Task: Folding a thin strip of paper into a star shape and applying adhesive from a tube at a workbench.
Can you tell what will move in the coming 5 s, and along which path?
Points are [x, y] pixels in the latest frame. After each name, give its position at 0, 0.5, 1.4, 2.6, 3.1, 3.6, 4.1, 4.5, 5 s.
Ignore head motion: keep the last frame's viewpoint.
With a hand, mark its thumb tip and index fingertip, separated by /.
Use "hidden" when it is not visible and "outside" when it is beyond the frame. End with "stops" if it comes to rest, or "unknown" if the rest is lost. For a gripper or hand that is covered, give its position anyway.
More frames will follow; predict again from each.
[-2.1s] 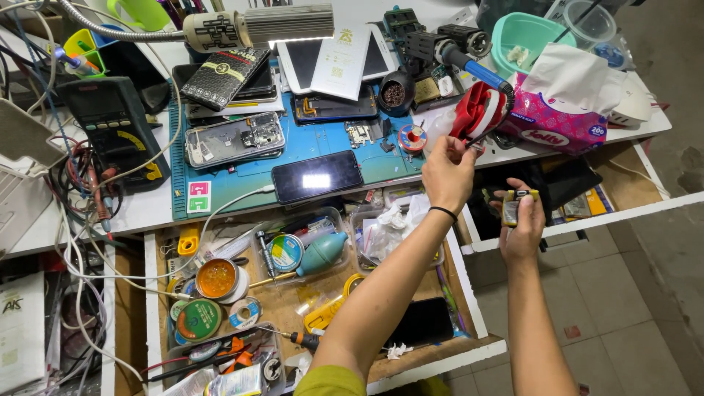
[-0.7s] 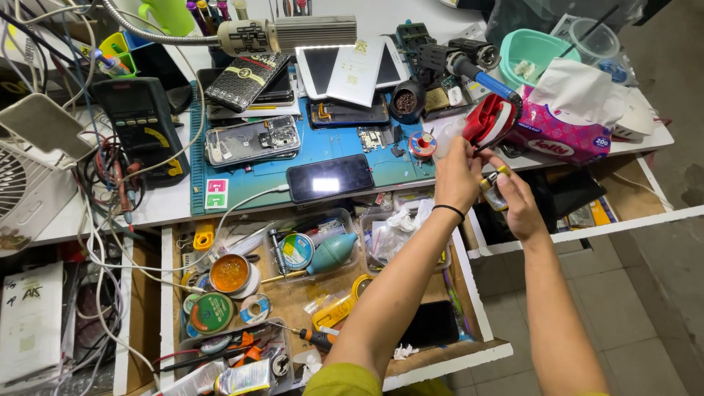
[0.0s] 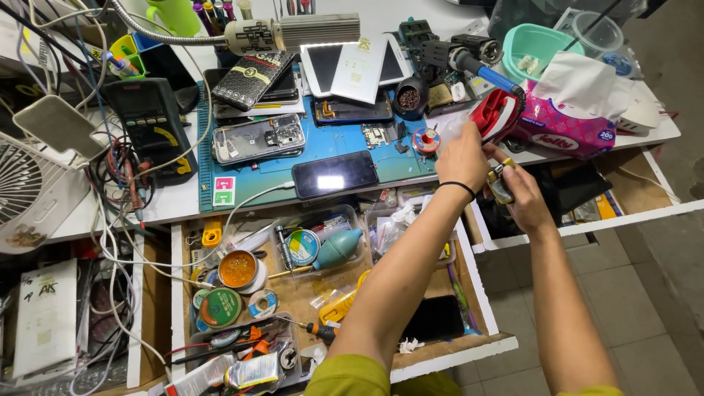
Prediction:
yellow and black glue tube with white cap: [499, 184] [494, 187] [504, 192] [384, 228] [389, 234] [388, 238] [393, 238] [387, 238] [387, 225]
left hand: [481, 152]/[474, 142] [483, 151]/[472, 137] [438, 153]/[422, 136] [342, 224]/[310, 187] [343, 228]/[310, 190] [356, 206]/[294, 183] [359, 208]/[296, 175] [345, 202]/[343, 196] [331, 198]/[334, 195]
right hand: [508, 167]/[491, 145] [499, 170]/[485, 146] [516, 175]/[500, 154] [393, 210]/[371, 212] [396, 217]/[380, 235] [398, 222]/[380, 239] [400, 220]/[384, 240] [396, 221]/[379, 240] [397, 209]/[374, 205]

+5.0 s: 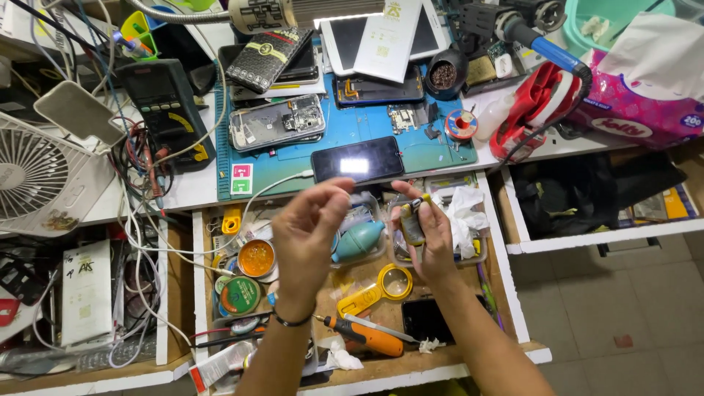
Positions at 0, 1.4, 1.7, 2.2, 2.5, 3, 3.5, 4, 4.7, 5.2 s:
yellow and black glue tube with white cap: [411, 223] [415, 216] [416, 218] [409, 230] [409, 239] [401, 255] [399, 277] [399, 272] [386, 228] [389, 221]
left hand: [347, 200]/[351, 195] [406, 211]/[389, 204] [407, 213]/[390, 205] [392, 212]/[390, 206] [394, 223]/[395, 219] [388, 249]/[390, 240] [386, 275]/[390, 202] [383, 261]/[393, 203] [376, 241]/[378, 226] [370, 221]/[370, 212]
right hand: [422, 207]/[398, 200] [424, 207]/[411, 204] [426, 208]/[412, 205] [420, 212]/[402, 212] [417, 220]/[396, 223] [404, 233]/[391, 250] [394, 261]/[384, 281] [390, 252]/[385, 277] [381, 234]/[379, 244] [411, 240]/[385, 212]

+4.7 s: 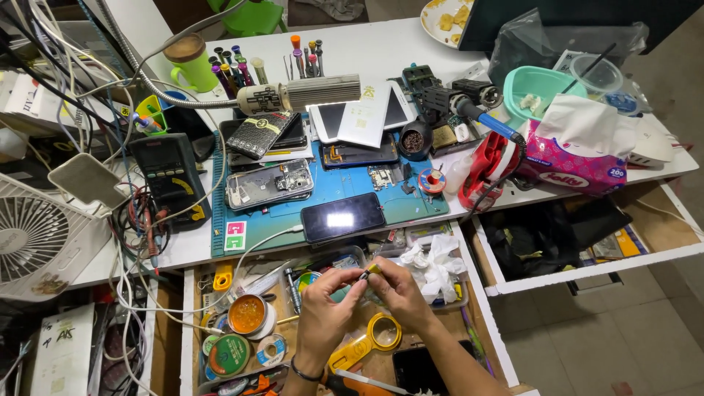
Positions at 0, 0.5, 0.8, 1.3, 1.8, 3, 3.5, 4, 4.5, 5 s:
yellow and black glue tube with white cap: [373, 272] [376, 265] [385, 260] [390, 259] [388, 261] [474, 263] [473, 264] [476, 261] [488, 248] [469, 226]
red tape dispenser: [489, 172] [489, 172] [489, 172] [489, 172] [489, 172] [497, 162] stops
left hand: [365, 284]/[366, 271] [358, 266]/[358, 258] [369, 264]/[365, 257] [373, 263]/[370, 266] [366, 265]/[367, 258] [493, 175]/[489, 185] [496, 174]/[498, 177] [491, 182]/[490, 188] [489, 182]/[487, 187] [492, 175]/[487, 183]
right hand: [369, 277]/[367, 288] [396, 281]/[372, 258] [375, 293]/[376, 258] [375, 270]/[375, 257] [372, 270]/[371, 262] [456, 263]/[460, 264] [453, 263]/[457, 263] [455, 260]/[458, 262] [464, 244]/[470, 243] [447, 224]/[454, 220]

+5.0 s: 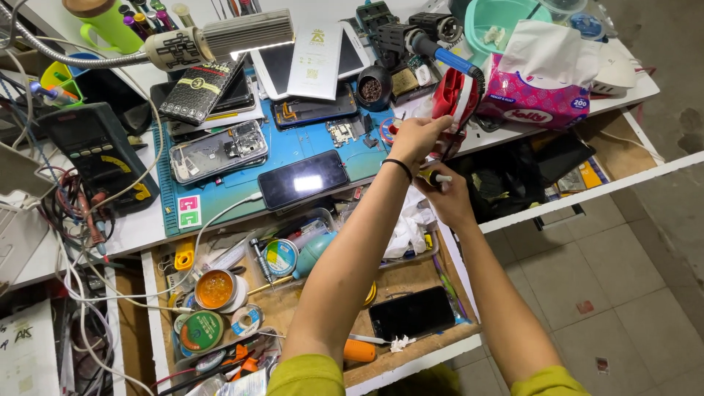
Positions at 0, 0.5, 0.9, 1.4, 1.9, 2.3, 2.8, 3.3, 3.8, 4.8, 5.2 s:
yellow and black glue tube with white cap: [431, 178] [459, 204] [460, 206] [463, 209] [466, 210] [459, 209] [366, 213] [336, 229] [342, 226] [348, 236] [345, 237]
left hand: [452, 122]/[448, 131] [448, 138]/[449, 147] [441, 139]/[438, 140] [458, 135]/[452, 130] [457, 144]/[465, 135] [440, 147]/[432, 109] [294, 218]/[262, 182] [296, 237]/[262, 202] [304, 240]/[253, 205] [312, 244]/[254, 212] [312, 240]/[258, 215]
right hand: [408, 179]/[415, 174] [440, 202]/[445, 196] [441, 200]/[445, 197] [442, 205]/[448, 200] [442, 204]/[448, 201] [438, 207]/[445, 201] [342, 222]/[347, 214] [314, 242]/[315, 234] [318, 240]/[321, 229] [325, 238]/[334, 234] [324, 240]/[333, 237]

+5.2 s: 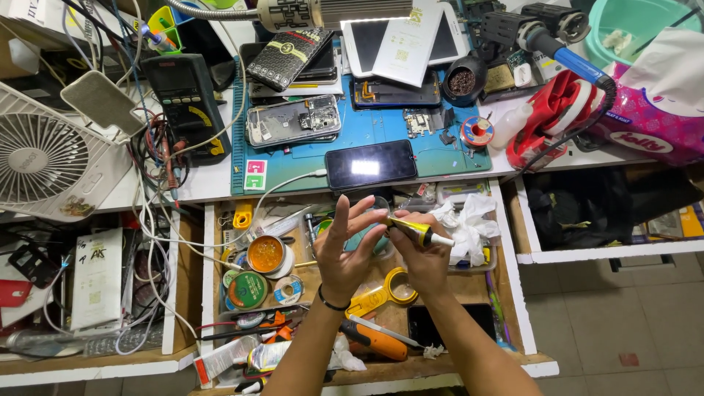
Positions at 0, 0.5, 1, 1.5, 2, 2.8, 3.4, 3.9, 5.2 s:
yellow and black glue tube with white cap: [415, 232] [418, 243] [394, 272] [389, 279] [377, 287] [387, 285] [423, 255] [417, 250] [369, 218]
left hand: [384, 229]/[341, 194] [382, 232]/[335, 180] [362, 255]/[370, 241] [360, 260]/[361, 257] [361, 262]/[356, 262] [386, 250]/[377, 237] [388, 238]/[403, 226] [386, 234]/[410, 203] [373, 215]/[366, 178]
right hand: [392, 231]/[402, 230] [388, 238]/[397, 232] [376, 268]/[379, 257] [370, 273]/[371, 265] [379, 284]/[365, 272] [386, 280]/[381, 271] [407, 256]/[408, 239] [394, 242]/[402, 235] [372, 234]/[366, 223]

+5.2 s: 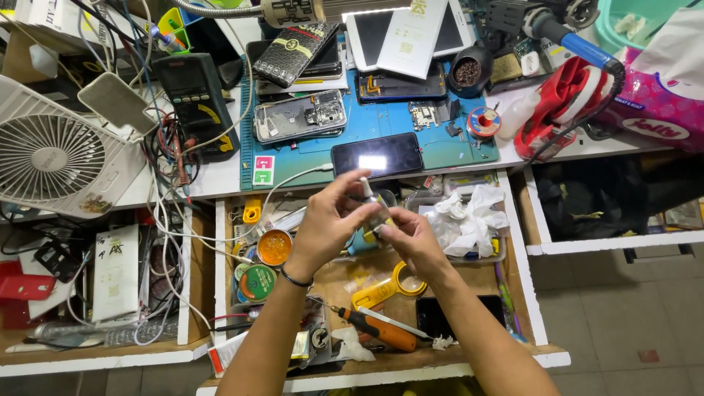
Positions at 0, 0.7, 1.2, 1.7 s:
yellow and black glue tube with white cap: [376, 212] [378, 203] [422, 200] [409, 211]
left hand: [380, 208]/[372, 172] [365, 206]/[343, 199] [393, 226]/[386, 207] [385, 228]/[385, 242]
right hand: [379, 228]/[373, 217] [404, 213]/[378, 207] [421, 203]/[406, 195] [408, 212]/[388, 209]

